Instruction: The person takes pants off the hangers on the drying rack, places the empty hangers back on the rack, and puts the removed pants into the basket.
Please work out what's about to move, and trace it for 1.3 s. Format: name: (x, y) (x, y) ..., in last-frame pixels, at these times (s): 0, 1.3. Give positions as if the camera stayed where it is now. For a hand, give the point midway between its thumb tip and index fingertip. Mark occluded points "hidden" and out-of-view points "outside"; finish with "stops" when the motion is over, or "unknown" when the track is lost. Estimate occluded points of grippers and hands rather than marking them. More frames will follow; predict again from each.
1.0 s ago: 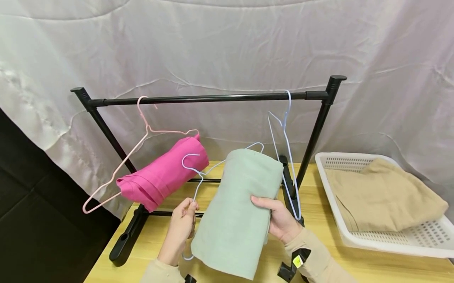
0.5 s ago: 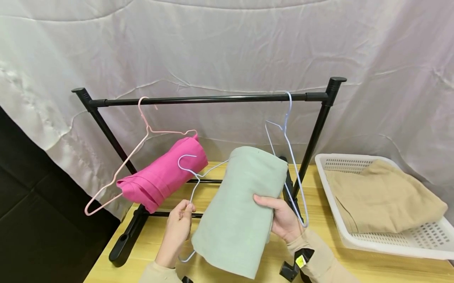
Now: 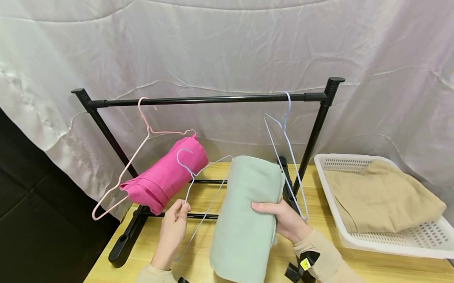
light green pants: (245, 216) (261, 234)
light blue wire hanger: (194, 178) (201, 168)
left hand: (191, 206) (197, 199)
right hand: (251, 199) (291, 238)

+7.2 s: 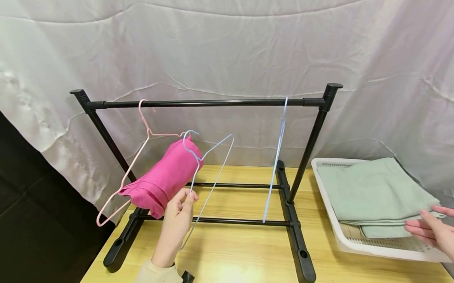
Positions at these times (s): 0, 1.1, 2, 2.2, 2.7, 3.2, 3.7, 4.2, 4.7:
light blue wire hanger: (199, 164) (214, 137) (223, 126) (225, 127) (228, 131) (228, 133) stops
left hand: (197, 197) (211, 172) (220, 156) (222, 155) (226, 160) (224, 160) (223, 162) (218, 165) (211, 164)
right hand: (425, 201) (329, 159) (306, 146) stops

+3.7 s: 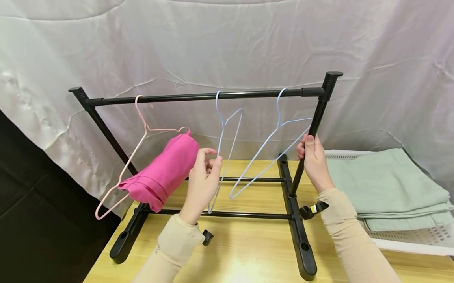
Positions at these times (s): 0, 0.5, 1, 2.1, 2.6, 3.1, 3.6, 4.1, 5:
bright pink pants: (161, 173) (161, 173) (161, 173) (161, 173) (161, 173) (161, 173) (167, 171) (165, 168) (165, 159)
pink wire hanger: (147, 131) (147, 131) (147, 131) (147, 131) (147, 131) (147, 132) (149, 131) (148, 131) (150, 122)
left hand: (221, 156) (215, 160) (208, 159) (153, 145) (136, 148) (137, 156) (141, 160) (139, 163) (138, 156)

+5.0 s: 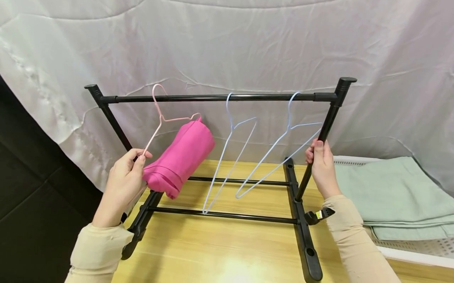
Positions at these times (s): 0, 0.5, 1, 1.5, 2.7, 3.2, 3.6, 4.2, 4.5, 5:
bright pink pants: (179, 158) (179, 155) (184, 160) (190, 173) (209, 189) (217, 195) (222, 196) (218, 195) (224, 201) (230, 204)
pink wire hanger: (162, 121) (161, 119) (164, 124) (173, 138) (194, 159) (203, 164) (210, 167) (199, 164) (197, 166) (203, 170)
left hand: (149, 154) (149, 155) (152, 162) (160, 175) (181, 198) (190, 206) (195, 210) (188, 208) (187, 210) (193, 209)
right hand: (315, 143) (316, 144) (315, 144) (315, 144) (275, 191) (246, 199) (237, 197) (234, 194) (238, 192) (246, 188)

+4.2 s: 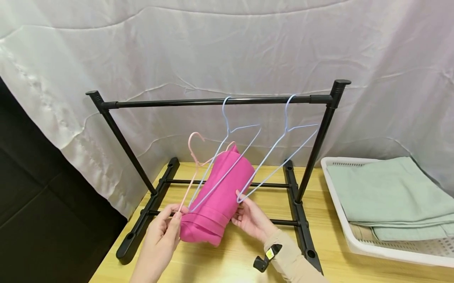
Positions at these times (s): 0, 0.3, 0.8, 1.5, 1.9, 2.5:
bright pink pants: (218, 197) (223, 203) (230, 206) (232, 204) (232, 205) (234, 206)
pink wire hanger: (198, 167) (196, 168) (202, 172) (192, 176) (194, 179) (194, 183)
right hand: (234, 196) (238, 195) (246, 191) (251, 189) (255, 189) (258, 191)

